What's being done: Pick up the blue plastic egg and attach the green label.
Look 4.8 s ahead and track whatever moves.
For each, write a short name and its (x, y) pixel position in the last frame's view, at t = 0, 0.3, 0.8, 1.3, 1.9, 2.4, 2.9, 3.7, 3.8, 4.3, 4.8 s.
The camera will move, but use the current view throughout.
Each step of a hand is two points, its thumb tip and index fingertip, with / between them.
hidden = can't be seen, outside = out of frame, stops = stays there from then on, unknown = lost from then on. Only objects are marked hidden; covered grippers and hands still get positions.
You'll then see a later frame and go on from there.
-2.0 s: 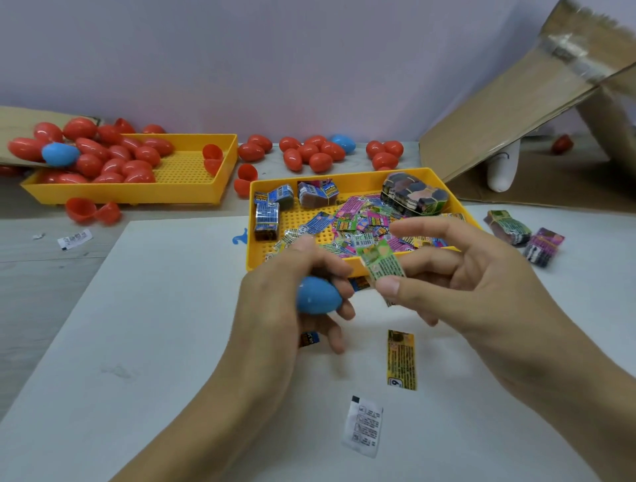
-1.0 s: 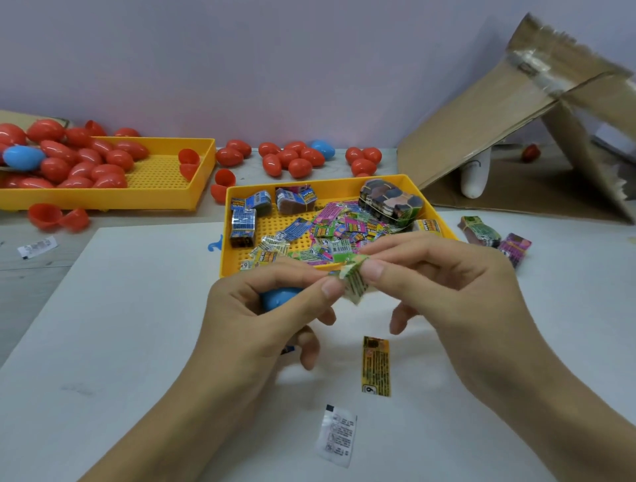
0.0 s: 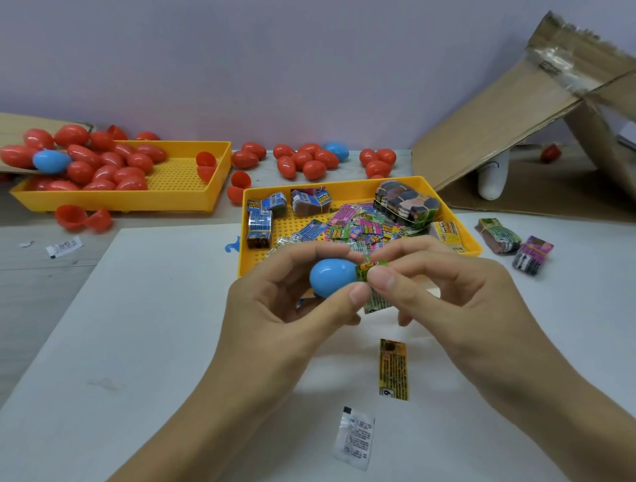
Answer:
blue plastic egg: (334, 277) (345, 283) (348, 283) (344, 282) (345, 288) (342, 286) (345, 283) (341, 279) (348, 285) (353, 284) (355, 277)
green label sleeve: (375, 287) (376, 278) (377, 268) (379, 282) (373, 284) (369, 285) (377, 285) (372, 287) (379, 294) (385, 286) (384, 284)
left hand: (379, 294)/(359, 254) (365, 306)/(365, 253) (362, 302)/(364, 246) (361, 298)/(360, 244) (364, 308)/(366, 255) (361, 298)/(361, 243) (367, 290)/(352, 228) (359, 293)/(354, 226) (366, 300)/(360, 226) (370, 300)/(358, 217) (372, 297)/(353, 237)
right hand: (369, 280)/(362, 285) (394, 284)/(378, 272) (394, 278)/(373, 274) (397, 277)/(367, 282) (385, 281)/(349, 288) (365, 297)/(368, 288) (403, 261)/(368, 272) (387, 291)/(372, 277) (388, 292)/(373, 281) (374, 282)/(375, 269) (410, 259)/(364, 274)

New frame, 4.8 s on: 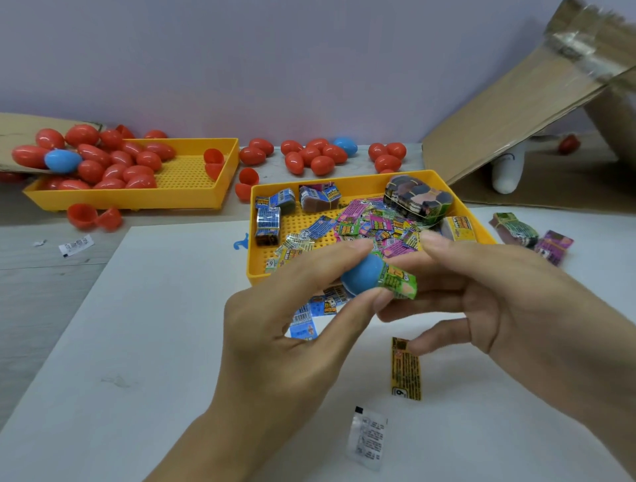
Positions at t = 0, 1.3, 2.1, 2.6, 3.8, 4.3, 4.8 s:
blue plastic egg: (367, 274) (387, 288) (400, 297) (385, 283) (370, 262) (528, 167) outside
green label sleeve: (397, 281) (407, 298) (404, 298) (398, 281) (373, 262) hidden hidden
left hand: (385, 295)/(364, 233) (392, 303)/(379, 237) (382, 291)/(378, 235) (348, 271)/(387, 259) (365, 281)/(364, 232) (335, 283)/(342, 242) (348, 291)/(357, 279)
right hand: (425, 256)/(376, 271) (394, 275)/(365, 265) (404, 268)/(364, 267) (382, 305)/(389, 251) (387, 264)/(381, 236) unknown

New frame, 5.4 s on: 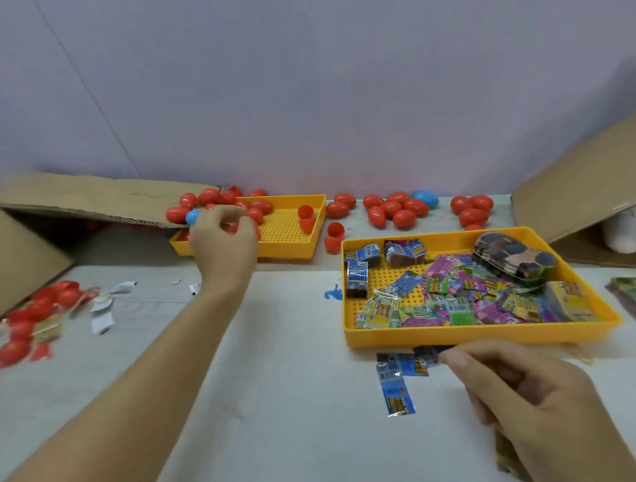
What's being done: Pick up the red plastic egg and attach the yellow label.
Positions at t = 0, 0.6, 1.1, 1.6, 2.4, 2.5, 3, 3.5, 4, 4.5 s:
red plastic egg: hidden (276, 201) (454, 381) (451, 377) (457, 359) (455, 363) (437, 359) (445, 358) (436, 356) (439, 378)
yellow label sleeve: (508, 454) (508, 454) (508, 454) (508, 454) (508, 454) (508, 454) (508, 454) (508, 454) (508, 454) (508, 439)
left hand: (243, 215)/(247, 208) (290, 202)/(278, 185) (489, 409)/(461, 354) (435, 348)/(438, 367) (453, 389)/(443, 344) (445, 388)/(446, 348) (416, 329)/(438, 357) (442, 389)/(438, 334) (435, 356)/(438, 336) (435, 371)/(429, 361)
right hand: (452, 372)/(437, 368) (464, 358)/(443, 359) (486, 345)/(461, 364) (469, 351)/(466, 381) (483, 335)/(455, 359) (468, 344)/(457, 360) (450, 390)/(440, 345) (468, 354)/(450, 347) (466, 378)/(459, 362) (501, 453)/(496, 415)

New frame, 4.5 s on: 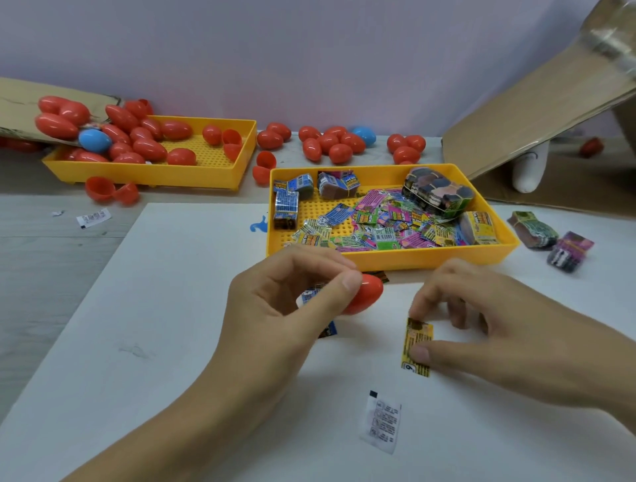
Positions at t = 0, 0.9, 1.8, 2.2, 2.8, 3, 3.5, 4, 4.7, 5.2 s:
red plastic egg: (360, 293) (334, 308) (329, 296) (335, 294) (338, 317) (339, 316) (336, 285) (350, 294) (354, 290) (354, 289)
yellow label sleeve: (417, 346) (399, 300) (375, 292) (376, 298) (395, 310) (393, 304) (387, 299) (384, 297) (391, 294) (389, 294)
left hand: (356, 285)/(351, 278) (397, 309)/(384, 318) (371, 309)/(382, 303) (363, 319)/(384, 313) (395, 323)/(395, 339) (394, 330)/(388, 346) (358, 314)/(344, 257) (378, 315)/(377, 278) (368, 308)/(382, 274) (365, 301)/(381, 275)
right hand: (410, 358)/(409, 327) (393, 308)/(379, 270) (389, 299)/(367, 275) (396, 306)/(381, 290) (398, 302)/(378, 282) (395, 288)/(385, 272) (402, 290)/(383, 281) (398, 288)/(385, 279) (398, 287)/(388, 281) (393, 291)/(387, 281)

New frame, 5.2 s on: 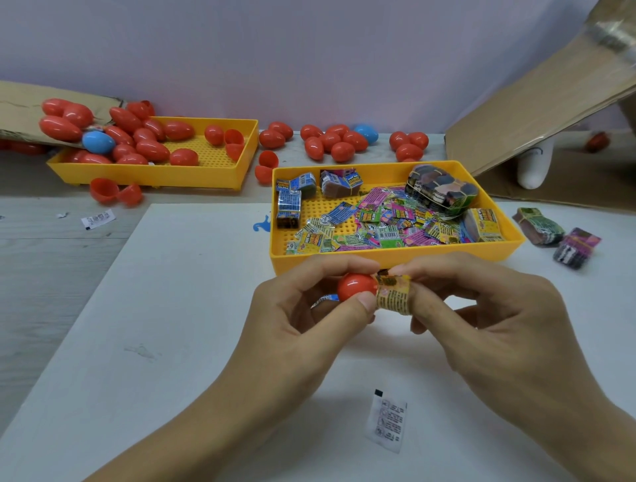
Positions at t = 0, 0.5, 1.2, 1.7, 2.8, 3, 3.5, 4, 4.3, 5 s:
red plastic egg: (358, 288) (356, 288) (358, 292) (360, 292) (380, 297) (388, 293) (395, 300) (398, 298) (398, 300) (403, 310)
yellow label sleeve: (394, 292) (392, 298) (394, 308) (394, 305) (407, 308) (413, 301) (421, 309) (418, 310) (416, 311) (409, 314)
left hand: (370, 300)/(385, 273) (378, 302)/(385, 274) (373, 302)/(386, 274) (375, 305)/(387, 267) (384, 303)/(395, 256) (395, 310)/(394, 243) (400, 321)/(385, 254) (391, 317)/(393, 261) (392, 313)/(400, 261) (399, 333)/(393, 261)
right hand: (398, 289)/(392, 280) (401, 295)/(389, 290) (408, 295)/(382, 280) (401, 292)/(377, 272) (404, 285)/(366, 296) (394, 282)/(370, 285) (400, 290)/(370, 282) (397, 290)/(376, 289) stops

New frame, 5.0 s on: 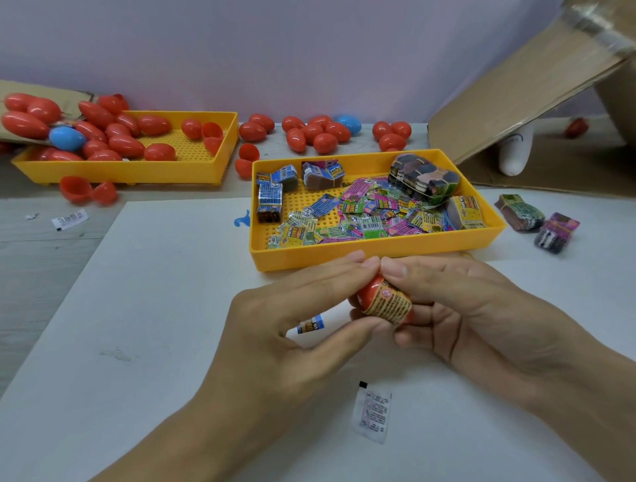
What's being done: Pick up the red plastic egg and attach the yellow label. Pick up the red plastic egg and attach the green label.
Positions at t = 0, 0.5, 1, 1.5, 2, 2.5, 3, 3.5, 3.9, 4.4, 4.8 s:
red plastic egg: (384, 300) (385, 303) (358, 287) (358, 276) (359, 273) (361, 271) outside hidden hidden hidden hidden
yellow label sleeve: (390, 304) (391, 307) (371, 286) (357, 271) (363, 271) (371, 270) outside hidden hidden hidden hidden
red plastic egg: (192, 128) (192, 128) (192, 128) (192, 128) (192, 128) (192, 128) (192, 128) (192, 128) (198, 109) (209, 79) (334, 198)
left hand: (381, 323)/(373, 252) (382, 322)/(379, 243) (367, 307)/(358, 255) (358, 283)/(353, 238) (361, 295)/(355, 239) (370, 307)/(343, 225) (360, 323)/(340, 241) (323, 268)/(306, 227) (180, 108)/(185, 93) (215, 89)/(212, 81) (308, 212)/(346, 198)
right hand: (375, 278)/(353, 282) (388, 281)/(357, 280) (388, 282)/(355, 297) (368, 311)/(370, 269) (366, 299)/(366, 265) (380, 300)/(376, 271) outside (362, 249)/(353, 238) (361, 256)/(352, 235) (358, 251)/(354, 255) (390, 209)/(364, 257)

